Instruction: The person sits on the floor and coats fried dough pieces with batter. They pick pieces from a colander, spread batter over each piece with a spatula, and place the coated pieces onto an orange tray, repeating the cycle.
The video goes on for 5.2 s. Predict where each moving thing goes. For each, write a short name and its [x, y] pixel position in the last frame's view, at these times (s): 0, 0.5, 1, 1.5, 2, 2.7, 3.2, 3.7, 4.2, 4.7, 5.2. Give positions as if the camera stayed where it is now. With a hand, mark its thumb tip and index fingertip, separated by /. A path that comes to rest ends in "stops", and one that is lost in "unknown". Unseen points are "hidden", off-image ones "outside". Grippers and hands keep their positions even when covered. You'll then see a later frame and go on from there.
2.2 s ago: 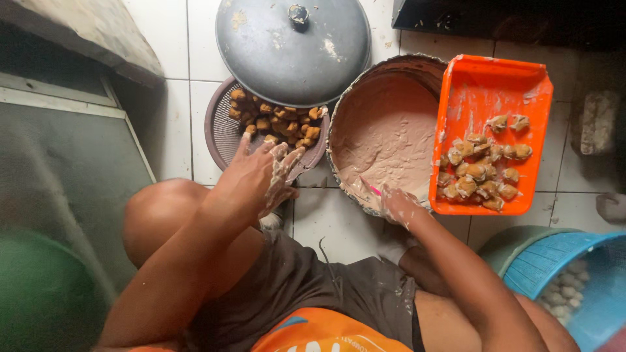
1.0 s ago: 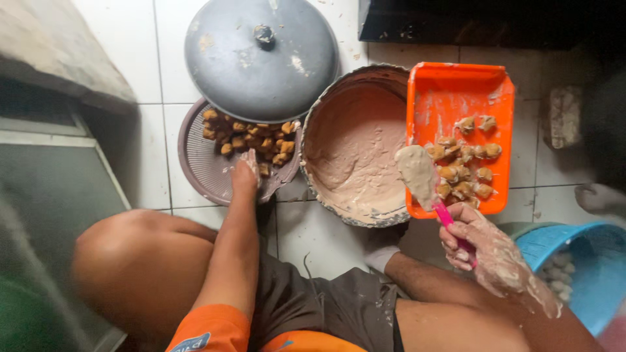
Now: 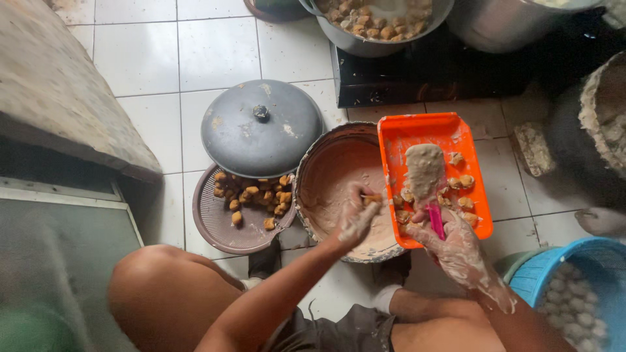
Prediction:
pink spatula: [430, 196] [438, 193] [427, 194] [429, 193] [414, 206] [428, 199] [460, 193] [481, 200] [365, 236] [341, 242] [324, 207]
fried dough piece: [372, 198] [396, 226] [392, 228] [395, 234] [371, 191] [384, 204] [362, 187] [413, 189] hidden hidden hidden
fried dough piece: [237, 218] [237, 218] [237, 218] [237, 218] [237, 218] [237, 218] [237, 218] [237, 218] [237, 218] [270, 219] [318, 220]
left hand: [377, 199]/[368, 192] [410, 238]/[410, 231] [394, 232]/[393, 223] [395, 236]/[400, 225] [383, 186]/[382, 186] [384, 217]/[382, 173] [363, 204]/[358, 177] [428, 193]/[404, 155] [271, 218]/[251, 214] [262, 222]/[239, 212] [259, 212]/[252, 201]
right hand: [410, 230]/[415, 224] [411, 236]/[423, 217] [411, 235]/[415, 225] [411, 237]/[413, 228] [429, 225]/[411, 226] [443, 216]/[449, 206] [469, 210]/[453, 214] [498, 226]/[468, 227] [386, 245]/[379, 236] [340, 244]/[340, 238] [325, 215]/[321, 214]

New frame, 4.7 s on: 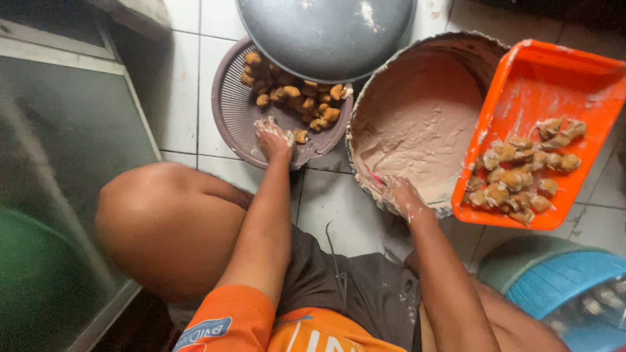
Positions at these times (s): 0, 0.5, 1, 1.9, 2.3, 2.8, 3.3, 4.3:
pink spatula: [376, 178] [378, 141] [555, 187] [554, 193] [564, 197] [523, 194] [568, 215] [534, 198]
fried dough piece: [315, 148] [387, 180] [506, 233] [532, 231] [543, 233] [539, 212] [563, 235] [500, 190]
left hand: [290, 126]/[265, 106] [291, 117]/[285, 101] [488, 225]/[523, 161] [505, 231]/[508, 206] [505, 223]/[502, 210] [510, 196]/[507, 177] [526, 245]/[536, 150] [470, 197]/[481, 160]
right hand: [375, 180]/[375, 172] [377, 152]/[371, 149] [505, 220]/[513, 211] [518, 227]/[511, 214] [527, 232]/[519, 212] [537, 225]/[504, 219] [573, 241]/[595, 232] [550, 224]/[508, 223]

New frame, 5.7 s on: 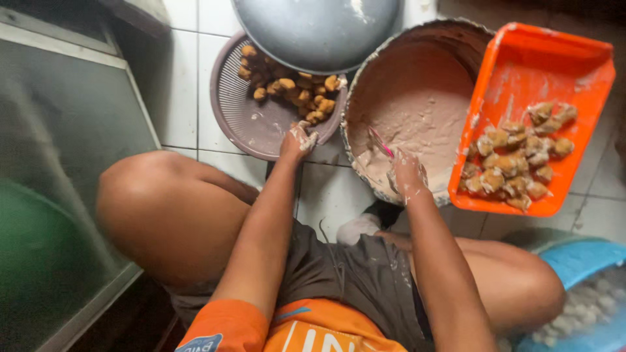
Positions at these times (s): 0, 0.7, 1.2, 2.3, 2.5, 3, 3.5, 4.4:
pink spatula: [383, 148] [435, 159] [451, 138] [500, 139] [487, 142] [473, 141] [482, 136] [448, 137]
fried dough piece: hidden hidden [364, 92] [461, 156] [452, 121] [477, 110] [460, 120] [439, 131]
left hand: [321, 131]/[310, 118] [307, 96]/[290, 96] [361, 100]/[359, 91] [448, 153]/[454, 159] [433, 118]/[438, 122] [455, 117]/[465, 122] [451, 153]/[453, 109] [441, 147]/[449, 115]
right hand: [390, 154]/[391, 149] [441, 179]/[433, 173] [433, 162]/[432, 157] [467, 167]/[461, 163] [484, 165]/[455, 165] [481, 167]/[476, 160] [481, 166]/[489, 155] [455, 171]/[441, 162]

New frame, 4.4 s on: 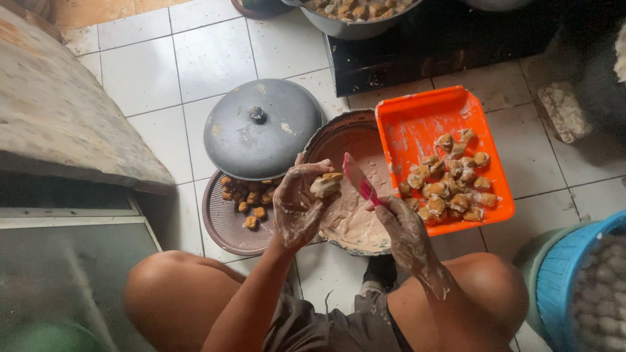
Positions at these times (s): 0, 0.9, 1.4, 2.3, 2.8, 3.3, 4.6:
pink spatula: [363, 186] [447, 161] [351, 204] [362, 195] [376, 179] [379, 183] [364, 191]
fried dough piece: hidden hidden hidden [279, 202] [361, 203] [351, 208] [330, 187]
left hand: [337, 193]/[325, 172] [342, 193]/[336, 184] [284, 221]/[275, 213] [279, 200]/[277, 197] [356, 202]/[356, 202] [346, 210]/[353, 202] [336, 197]/[334, 178]
right hand: [378, 207]/[371, 205] [457, 180]/[440, 180] [354, 210]/[356, 199] [369, 211]/[365, 207] [358, 216]/[366, 201] [367, 213]/[366, 203] [373, 206]/[380, 199]

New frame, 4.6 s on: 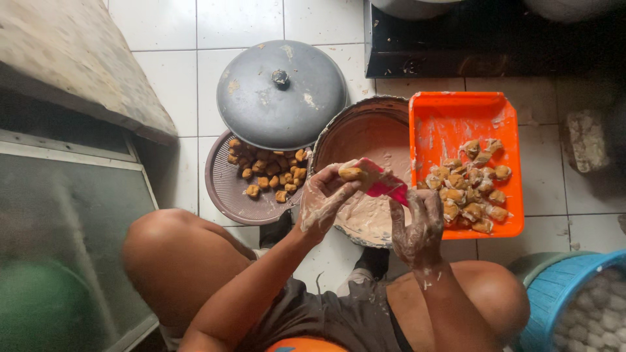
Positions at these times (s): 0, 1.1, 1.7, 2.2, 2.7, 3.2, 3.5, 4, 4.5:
pink spatula: [386, 184] [465, 175] [402, 181] [389, 182] [395, 180] [400, 185] [398, 184] [383, 212] [354, 211]
left hand: [358, 185]/[358, 164] [433, 215]/[426, 190] [279, 171]/[266, 158] [296, 199]/[282, 189] [295, 199]/[281, 192] [299, 198]/[288, 192] [295, 198]/[285, 196] [299, 198]/[292, 195] [272, 174]/[272, 174]
right hand: [393, 201]/[401, 195] [455, 206]/[443, 193] [413, 200]/[391, 200] [392, 198]/[379, 198] [398, 198]/[384, 197] [404, 203]/[390, 201] [400, 203]/[388, 200] [384, 216]/[387, 206] [362, 215]/[358, 213]

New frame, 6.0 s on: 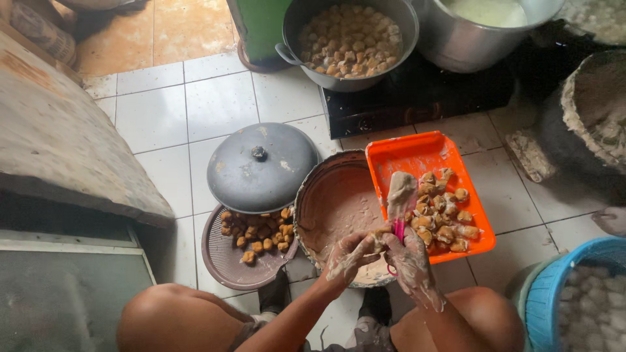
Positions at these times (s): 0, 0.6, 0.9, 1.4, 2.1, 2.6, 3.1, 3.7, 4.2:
pink spatula: [399, 215] [375, 211] [385, 216] [379, 223] [417, 210] [398, 230] [350, 254] [364, 261] [382, 227]
fried dough piece: [377, 238] [362, 197] [362, 214] [328, 201] [354, 238] [372, 216] [392, 192] stops
left hand: [368, 239]/[377, 237] [356, 205]/[361, 198] [355, 220]/[363, 202] [340, 210]/[334, 196] [365, 240]/[358, 238] [301, 210]/[300, 204] [281, 263]/[275, 258] [269, 248]/[260, 248] [342, 236]/[345, 233]
right hand: [387, 236]/[386, 230] [389, 229]/[373, 233] [397, 230]/[395, 224] [393, 239]/[398, 232] [426, 232]/[405, 233] [408, 246]/[401, 246] [358, 258]/[360, 257] [376, 276]/[372, 271] [367, 247]/[369, 242]

